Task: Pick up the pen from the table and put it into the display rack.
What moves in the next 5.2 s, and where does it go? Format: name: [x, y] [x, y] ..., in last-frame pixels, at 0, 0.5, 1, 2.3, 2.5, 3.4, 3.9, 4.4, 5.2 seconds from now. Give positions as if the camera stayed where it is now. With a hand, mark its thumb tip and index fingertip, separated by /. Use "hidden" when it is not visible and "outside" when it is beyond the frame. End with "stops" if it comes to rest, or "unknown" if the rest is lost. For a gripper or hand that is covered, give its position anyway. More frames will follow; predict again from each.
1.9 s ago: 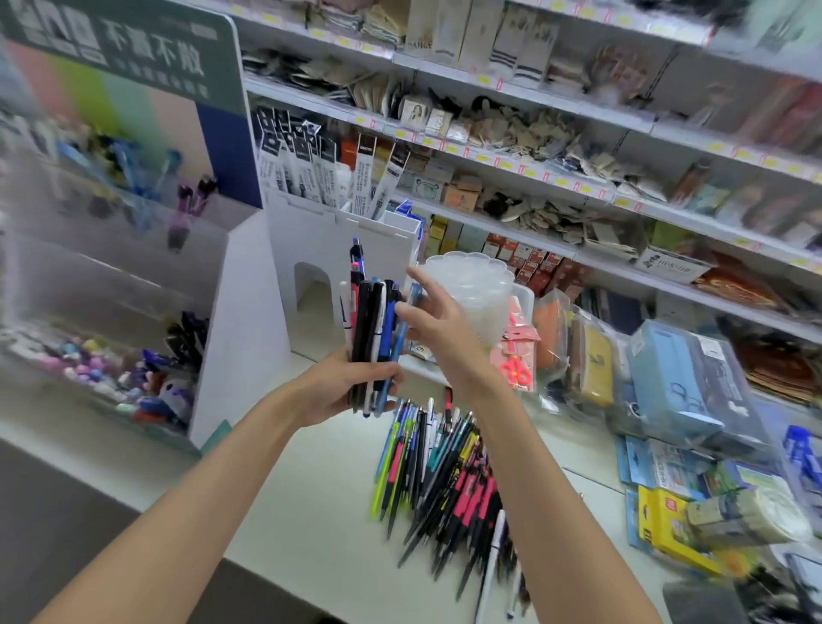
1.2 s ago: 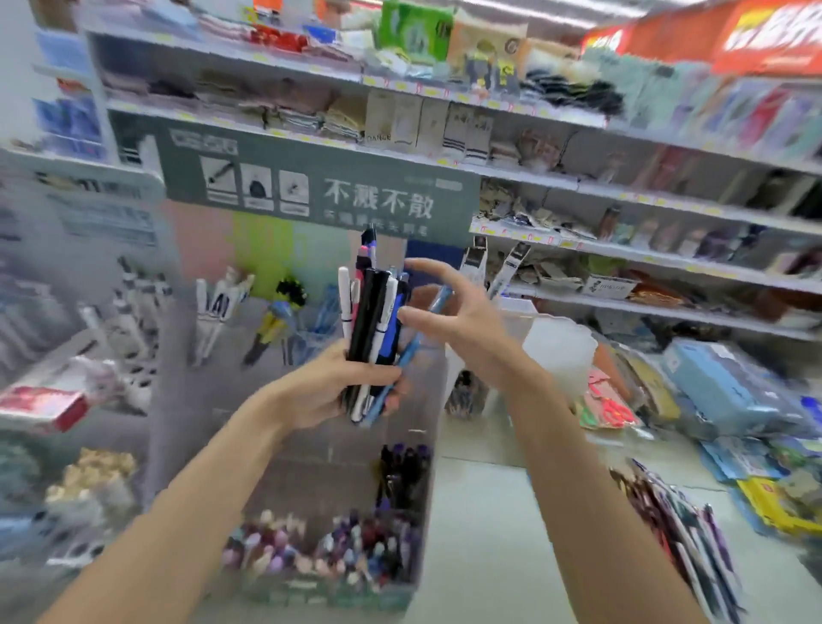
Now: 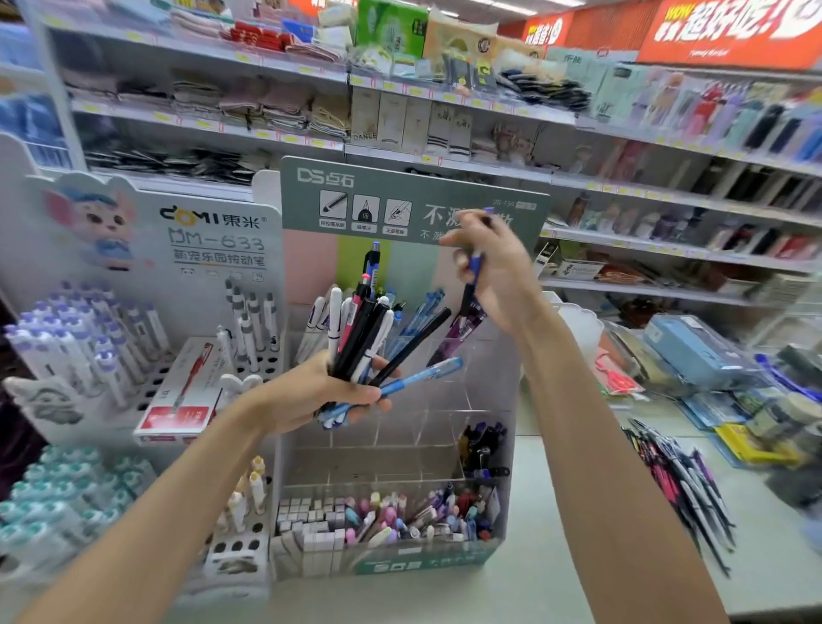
bunch of assorted pens: [358, 345] [340, 337] [344, 325] [336, 348] [320, 344] [331, 344] [345, 336] [324, 338] [224, 357]
dark blue pens: [474, 268] [505, 269] [539, 294] [499, 330] [492, 336] stops
light blue pens: [401, 386] [379, 356] [398, 334] [393, 307] [463, 279] [390, 340] stops
black pens: hidden hidden hidden hidden hidden [368, 327] [391, 283] [372, 330] [344, 346]
pink and black pen: [365, 286] [338, 279] [330, 271] [339, 283] [309, 280] [316, 284] [347, 300] [332, 311] [212, 339]
left hand: [385, 402]/[396, 380] [379, 374]/[374, 351] [380, 353]/[382, 333] [364, 386]/[380, 367] [352, 372]/[357, 354] [369, 367]/[376, 351] [381, 365]/[368, 369] [349, 328]/[376, 336] [254, 364]/[273, 363]
right hand: [460, 222]/[454, 222] [522, 237]/[514, 239] [554, 271]/[552, 268] [419, 258]/[405, 264] [501, 242]/[495, 244] [388, 286]/[411, 257] [343, 305]/[361, 292] [380, 293]/[369, 277] [362, 304]/[351, 312]

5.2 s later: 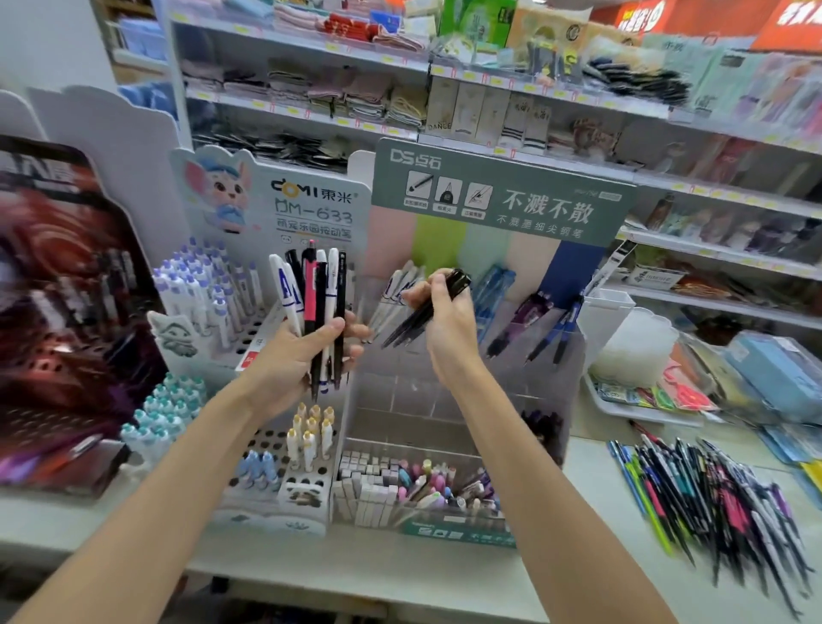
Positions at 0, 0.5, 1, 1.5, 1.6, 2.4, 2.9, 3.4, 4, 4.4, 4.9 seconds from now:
bunch of assorted pens: [317, 313] [321, 332] [375, 318] [378, 313] [375, 317] [327, 313] [319, 333] [313, 332] [314, 330] [392, 333] [383, 343]
black pens: [426, 310] [370, 374] stops
slim black pens: hidden hidden [475, 243] [443, 264] [494, 238] [484, 258] [402, 336] [412, 320] [397, 346] stops
pink and black pen: [310, 296] [319, 314] [372, 300] [381, 294] [374, 297] [322, 296] [311, 313] [306, 312] [309, 309] [397, 309] [445, 356]
white pens with blue clips: hidden hidden hidden hidden hidden hidden [340, 320] [335, 322] [337, 320] [414, 338] [400, 332]
left hand: [341, 322]/[356, 324] [348, 343]/[365, 346] [393, 339]/[399, 348] [401, 337]/[413, 346] [399, 336]/[411, 346] [360, 322]/[371, 331] [343, 332]/[357, 345] [336, 334]/[351, 355] [339, 333]/[352, 357] [416, 351]/[427, 362] [400, 344]/[415, 349]
right hand: [438, 280]/[428, 286] [394, 324]/[406, 308] [435, 238]/[437, 240] [460, 224]/[454, 234] [514, 200]/[509, 203] [504, 216]/[495, 222] [414, 303]/[406, 309] [428, 281]/[420, 285] [369, 356]/[390, 339] [405, 280]/[402, 278] [452, 341]/[453, 337]

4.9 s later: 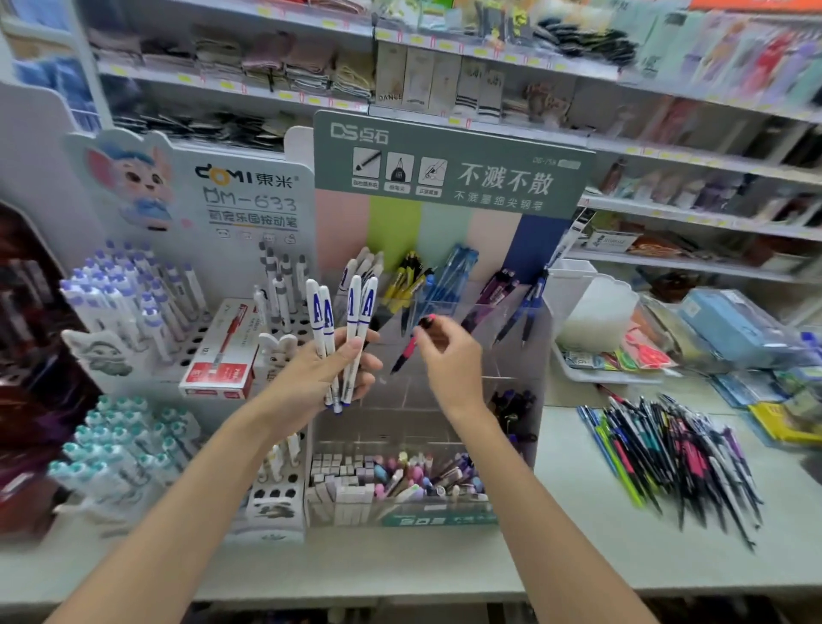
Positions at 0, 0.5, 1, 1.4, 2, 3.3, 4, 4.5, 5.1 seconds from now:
bunch of assorted pens: [342, 341] [355, 339] [286, 289] [300, 286] [351, 276] hidden hidden hidden hidden
pink and black pen: [411, 346] [394, 356] [377, 365] stops
white pens with blue clips: [358, 328] [397, 334] [369, 243] [351, 292] stops
left hand: [361, 340]/[378, 343] [390, 342]/[416, 349] [325, 300]/[306, 307] [316, 295]/[331, 299] [264, 282]/[274, 277] [630, 448]/[605, 459] [630, 434]/[590, 446] [633, 435]/[594, 442] [617, 444]/[603, 442]
right hand: [417, 330]/[418, 325] [395, 297]/[396, 280] [371, 206]/[375, 195] [318, 225]/[310, 190] [355, 228]/[363, 201] [743, 465]/[732, 451] [699, 432]/[682, 417] [685, 431]/[667, 419] [683, 430]/[667, 420]

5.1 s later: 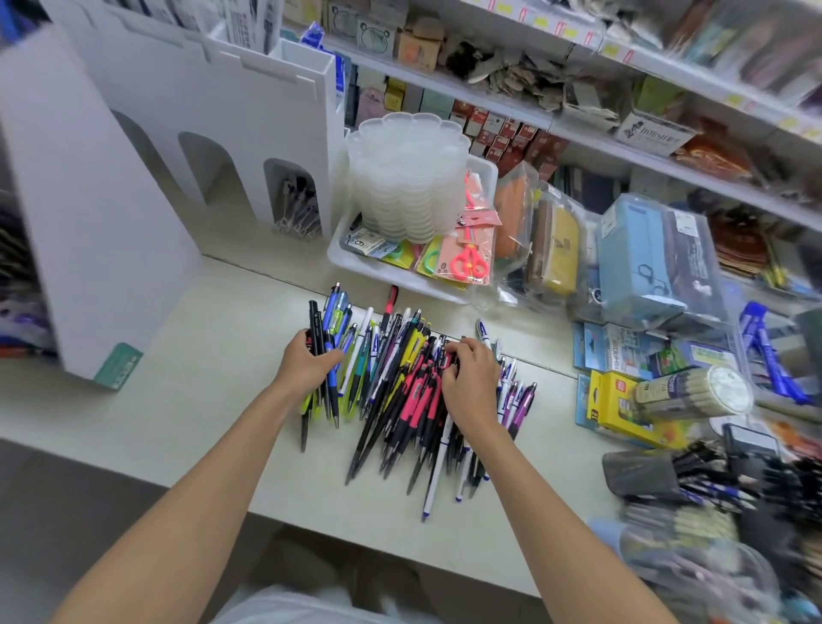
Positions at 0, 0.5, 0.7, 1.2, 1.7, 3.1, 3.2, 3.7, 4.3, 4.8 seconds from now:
bunch of blue, green and black pens: [325, 356] [345, 343] [354, 359] [339, 260] [216, 237] outside outside outside outside outside
neon green pens: hidden hidden hidden [334, 235] [228, 216] outside outside outside outside outside
left hand: [343, 354]/[331, 347] [377, 347]/[368, 335] [397, 352]/[397, 352] [390, 286]/[382, 272] [271, 268]/[261, 273] outside outside outside outside outside
right hand: [454, 367]/[448, 349] [375, 271]/[393, 245] [359, 271]/[358, 292] [377, 291]/[350, 277] [237, 186]/[264, 154] outside outside outside outside outside

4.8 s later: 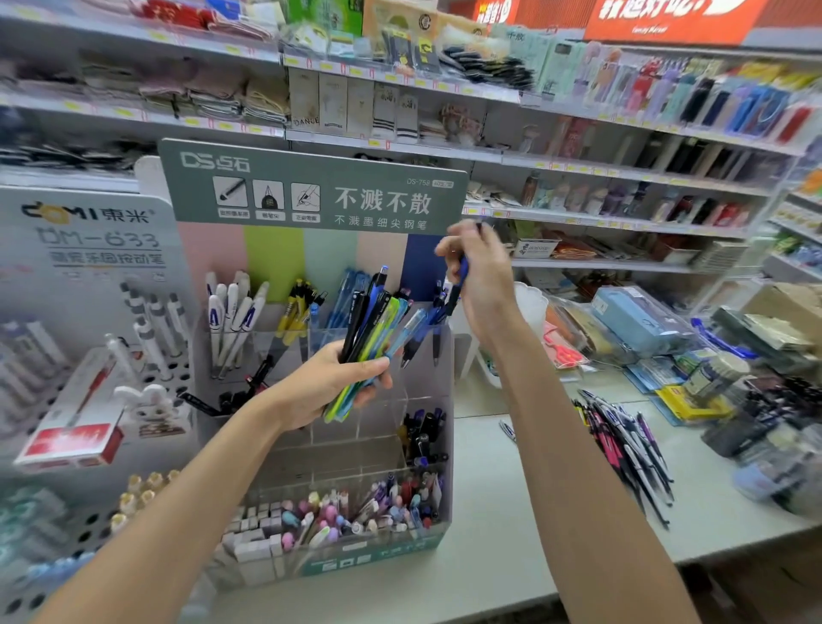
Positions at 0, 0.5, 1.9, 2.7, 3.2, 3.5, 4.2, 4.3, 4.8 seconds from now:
bunch of blue, green and black pens: [369, 347] [354, 346] [323, 345] [258, 341] [267, 341] [288, 344] [247, 380] [241, 382] [244, 396]
dark blue click pens: [457, 277] [454, 271] [441, 315] stops
light blue gel pens: hidden [372, 350] [331, 344] [344, 299] [332, 318] [301, 317] stops
neon green pens: [366, 354] [350, 350] [318, 345] [257, 342] [267, 341] [287, 346] [350, 346] [355, 343] [323, 413]
left hand: [390, 366]/[389, 375] [373, 351]/[381, 363] [348, 345]/[360, 351] [287, 340]/[297, 340] [293, 341]/[308, 339] [309, 343]/[327, 348] [272, 365]/[300, 374] [266, 368]/[295, 373] [261, 380]/[292, 395]
right hand: [458, 227]/[448, 238] [475, 250]/[478, 249] [350, 315]/[342, 272] [384, 266]/[391, 249] [348, 294]/[354, 269] [304, 290]/[308, 239] [386, 311]/[402, 292] [389, 310]/[407, 289] [340, 363]/[351, 324]

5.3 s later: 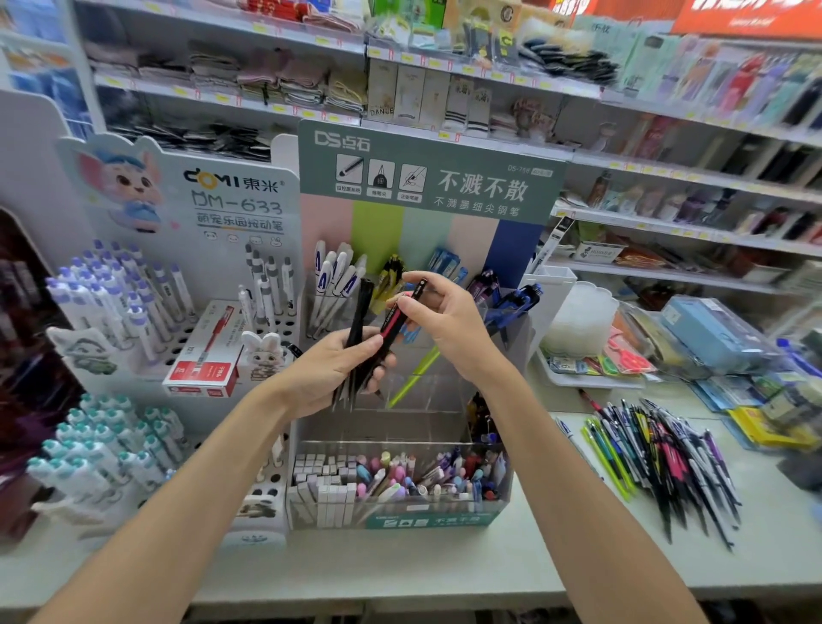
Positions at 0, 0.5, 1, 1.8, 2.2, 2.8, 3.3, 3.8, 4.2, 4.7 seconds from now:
bunch of blue, green and black pens: [360, 345] [364, 328] [375, 302] [357, 320] [333, 337] [333, 351] [341, 353] [341, 353] [341, 353] hidden
pink and black click pen: [389, 332] [381, 325] [335, 313] [256, 291] [262, 300] [283, 309] [413, 306] [466, 310] [466, 310] hidden
left hand: [382, 337]/[399, 341] [376, 324]/[381, 348] [364, 325]/[373, 336] [254, 309]/[262, 296] [257, 321]/[264, 308] [277, 333]/[280, 314] [314, 350]/[311, 334] [346, 376]/[343, 363] [527, 440]/[521, 429] [595, 451]/[572, 448]
right hand: [401, 301]/[401, 280] [370, 299]/[369, 283] [389, 267]/[388, 265] [399, 244]/[389, 282] [324, 297]/[322, 337] [317, 322]/[316, 324] [421, 286]/[422, 272] [391, 361]/[397, 337] [653, 476]/[644, 465] [720, 474]/[706, 458]

